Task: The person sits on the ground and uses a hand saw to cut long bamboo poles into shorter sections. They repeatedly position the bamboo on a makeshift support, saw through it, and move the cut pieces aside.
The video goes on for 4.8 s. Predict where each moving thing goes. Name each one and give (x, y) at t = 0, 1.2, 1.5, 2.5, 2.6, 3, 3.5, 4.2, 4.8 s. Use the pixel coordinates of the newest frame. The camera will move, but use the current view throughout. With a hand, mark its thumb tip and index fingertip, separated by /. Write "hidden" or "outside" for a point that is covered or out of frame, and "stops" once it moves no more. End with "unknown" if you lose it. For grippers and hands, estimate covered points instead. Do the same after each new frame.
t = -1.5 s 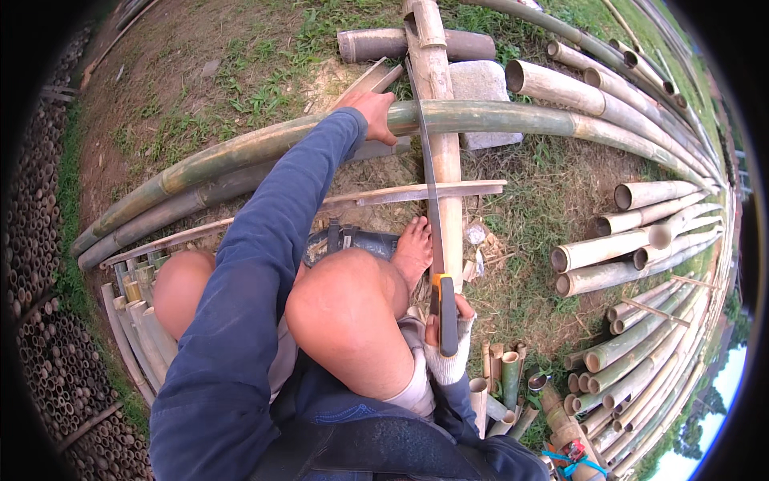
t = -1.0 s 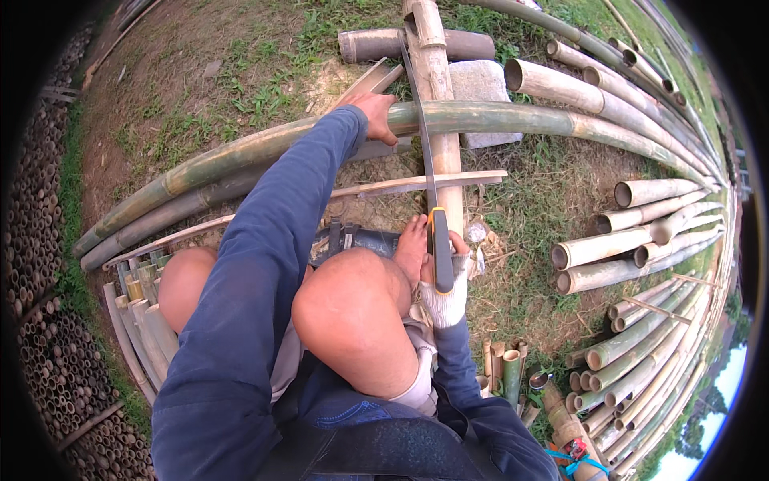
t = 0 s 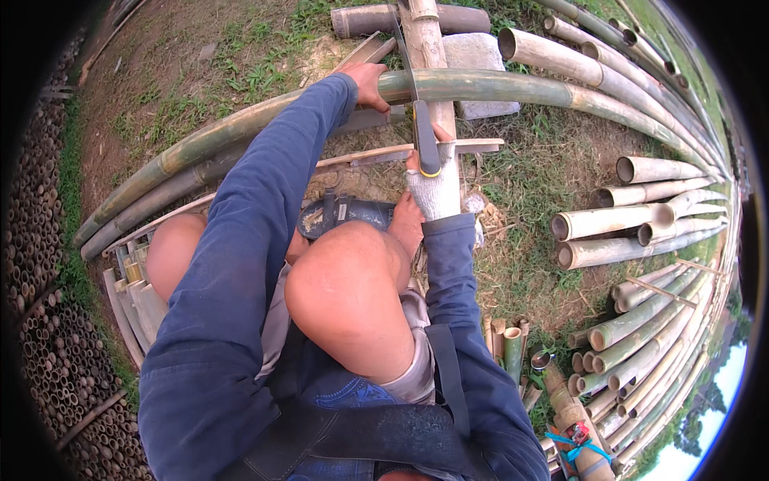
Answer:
hand saw with yellow and black handle: (417, 102) (419, 115) (434, 200) (436, 234) (439, 243) (429, 194) (420, 132) (434, 227) (428, 281)
right hand: (417, 172)/(435, 145) (421, 196)/(437, 171) (432, 268)/(449, 243) (436, 297)/(453, 270) (436, 309)/(456, 281) (428, 258)/(444, 228) (420, 203)/(436, 174) (432, 299)/(450, 269) (418, 312)/(440, 283)

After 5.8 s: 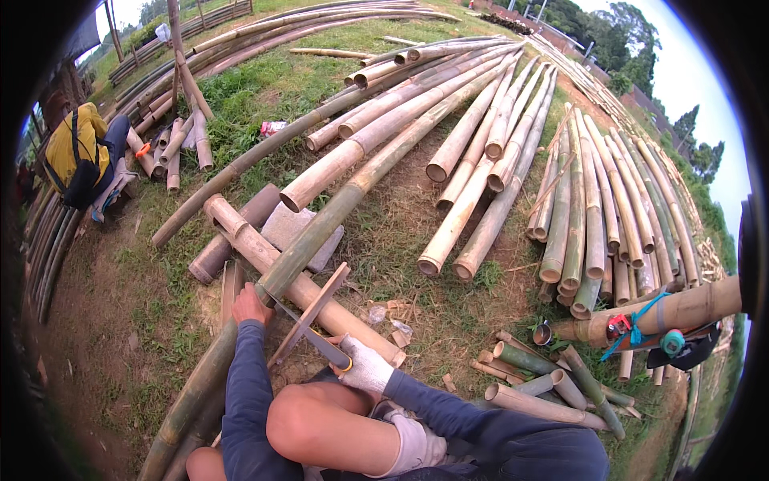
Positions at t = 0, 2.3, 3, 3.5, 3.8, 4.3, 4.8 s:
hand saw with yellow and black handle: (315, 337) (299, 323) stops
long green bamboo pole: (312, 237) (277, 256) (299, 253) (299, 243) (296, 244) (291, 240) (281, 239)
short split bamboo piece: (229, 289) (191, 263) (361, 291) (323, 295) (318, 295) (310, 289) (300, 284)
left hand: (271, 311)/(253, 292) (200, 287)/(194, 273) (275, 318)/(261, 295) (270, 312)/(256, 288) (269, 312)/(253, 286) (266, 311)/(249, 284) (264, 310)/(246, 281)
right hand: (336, 367)/(330, 345) (271, 301)/(266, 269) (371, 326)/(379, 289) (349, 328)/(341, 284) (346, 326)/(334, 282) (337, 320)/(327, 279) (313, 309)/(312, 268)

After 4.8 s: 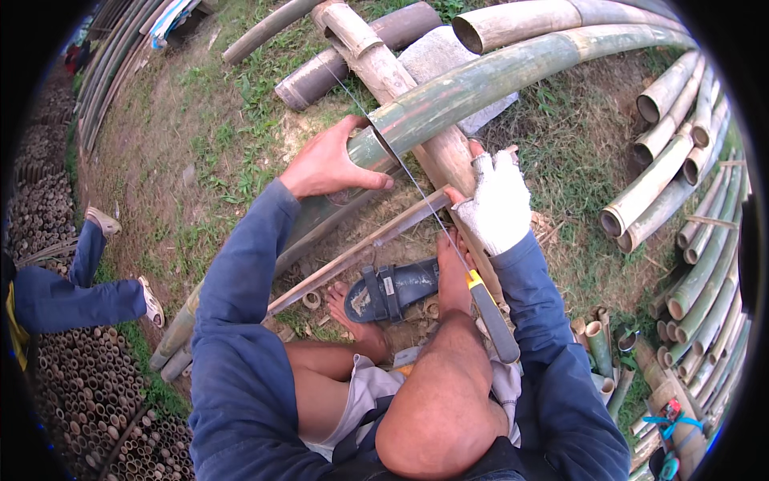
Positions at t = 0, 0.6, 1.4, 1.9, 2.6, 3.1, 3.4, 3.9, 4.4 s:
hand saw with yellow and black handle: (448, 237) (448, 237) (446, 223) (480, 313) (488, 316) (442, 233) (527, 248) (614, 286) (545, 246)
long green bamboo pole: (463, 91) (452, 91) (477, 110) (497, 126) (499, 124) (487, 119) (509, 103) (525, 77) (520, 98)
green bamboo section: hidden hidden hidden hidden hidden hidden (208, 289) (189, 321) (189, 321)
short split bamboo piece: (449, 156) (431, 139) (449, 154) stops
left hand: (385, 183)/(363, 123) (381, 183)/(358, 127) (384, 177)/(370, 132) (383, 175)/(354, 125) (375, 169)/(350, 124) (371, 182)/(351, 139) (357, 151)/(339, 116) (411, 124)/(376, 84) (408, 187)/(400, 151)
right hand: (453, 194)/(475, 140) (434, 168)/(460, 123) (478, 320)/(492, 296) (488, 381)/(517, 350) (494, 367)/(522, 342) (460, 295)/(483, 262) (567, 396)/(613, 345) (582, 383)/(616, 360) (490, 338)/(501, 307)

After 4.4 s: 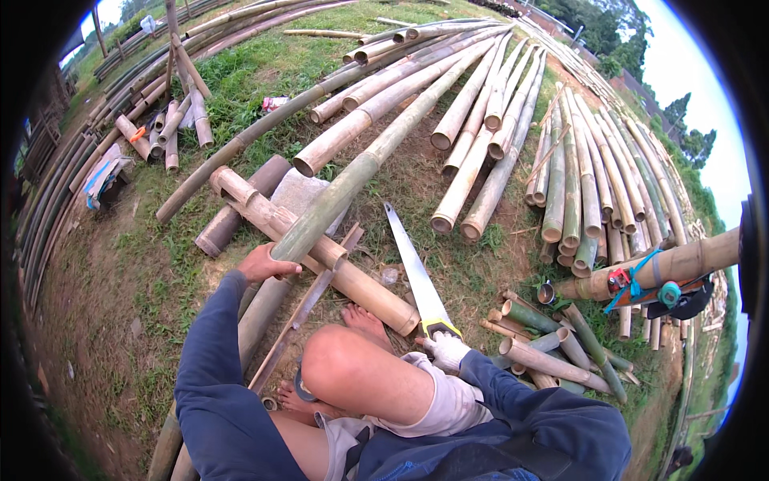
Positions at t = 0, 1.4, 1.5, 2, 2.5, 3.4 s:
long green bamboo pole: (344, 190) (297, 238) (289, 247) stops
long split bamboo strip: (292, 327) (292, 327) (293, 338) (268, 371) (280, 367) (276, 281)
left hand: (298, 271)/(287, 258) (274, 358)/(268, 325) (280, 378)/(274, 347) (256, 420)/(234, 397) (273, 398)/(252, 391) (214, 429)/(194, 422)
right hand: (426, 366)/(420, 341) (350, 285)/(358, 273) (340, 260)/(352, 251) (331, 271)/(331, 272) (348, 307)/(342, 308) (326, 173)/(320, 177)

